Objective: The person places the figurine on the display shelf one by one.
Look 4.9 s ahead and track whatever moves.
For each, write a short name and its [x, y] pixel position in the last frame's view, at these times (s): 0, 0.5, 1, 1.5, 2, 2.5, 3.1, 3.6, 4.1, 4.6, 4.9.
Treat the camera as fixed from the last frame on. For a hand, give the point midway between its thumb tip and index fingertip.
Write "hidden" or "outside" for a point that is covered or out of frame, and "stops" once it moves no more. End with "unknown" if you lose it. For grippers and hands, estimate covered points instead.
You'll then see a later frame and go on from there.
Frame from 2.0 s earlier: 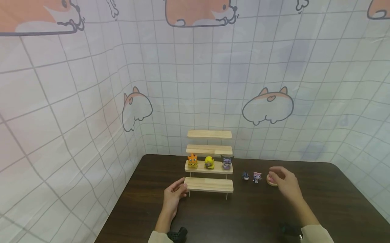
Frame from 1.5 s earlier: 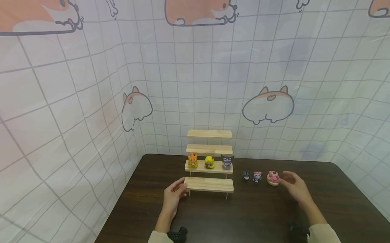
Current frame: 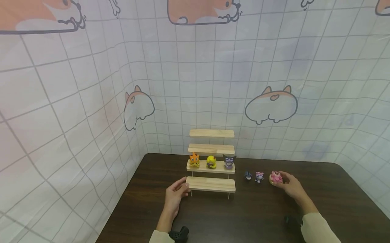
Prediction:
pink bear figurine: [275, 178] [276, 179] [277, 180] [279, 181] [279, 179] [273, 179] [261, 179] [251, 181] [235, 183] [219, 185] [212, 185]
right hand: [272, 175] [273, 176] [274, 177] [276, 178] [276, 177] [269, 175] [258, 176] [247, 178] [232, 180] [217, 182] [209, 182]

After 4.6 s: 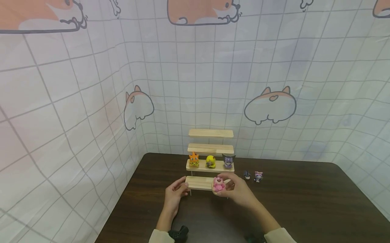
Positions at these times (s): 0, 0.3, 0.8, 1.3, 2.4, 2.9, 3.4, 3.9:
pink bear figurine: [219, 185] [211, 184] [202, 183] [198, 181] [195, 180] stops
right hand: [216, 182] [209, 181] [200, 180] [197, 178] [195, 177] [203, 180] [238, 176] [259, 171]

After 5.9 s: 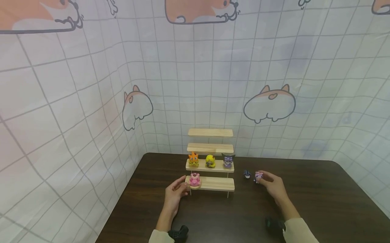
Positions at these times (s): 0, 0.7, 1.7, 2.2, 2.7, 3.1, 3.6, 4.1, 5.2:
small pink and white figurine with bow: [258, 177] [250, 176] [224, 178] [213, 178] [210, 180] stops
right hand: [254, 172] [246, 172] [220, 174] [211, 174] [208, 176] [207, 176] [207, 176] [212, 177] [251, 178]

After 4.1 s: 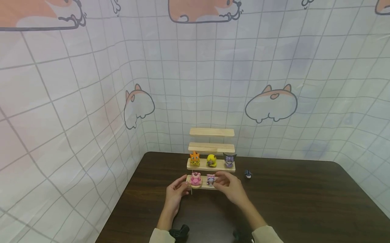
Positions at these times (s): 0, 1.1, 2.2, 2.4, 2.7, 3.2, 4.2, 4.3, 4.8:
right hand: [213, 177] [252, 178] [246, 171] [246, 171] [245, 171] [246, 173] [247, 174] stops

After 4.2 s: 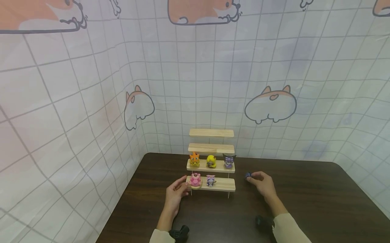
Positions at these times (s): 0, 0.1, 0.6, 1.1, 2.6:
small dark blue figurine: [248, 176] [248, 176] [249, 178] [243, 179] [228, 181]
right hand: [246, 175] [246, 175] [247, 177] [240, 175] [225, 178]

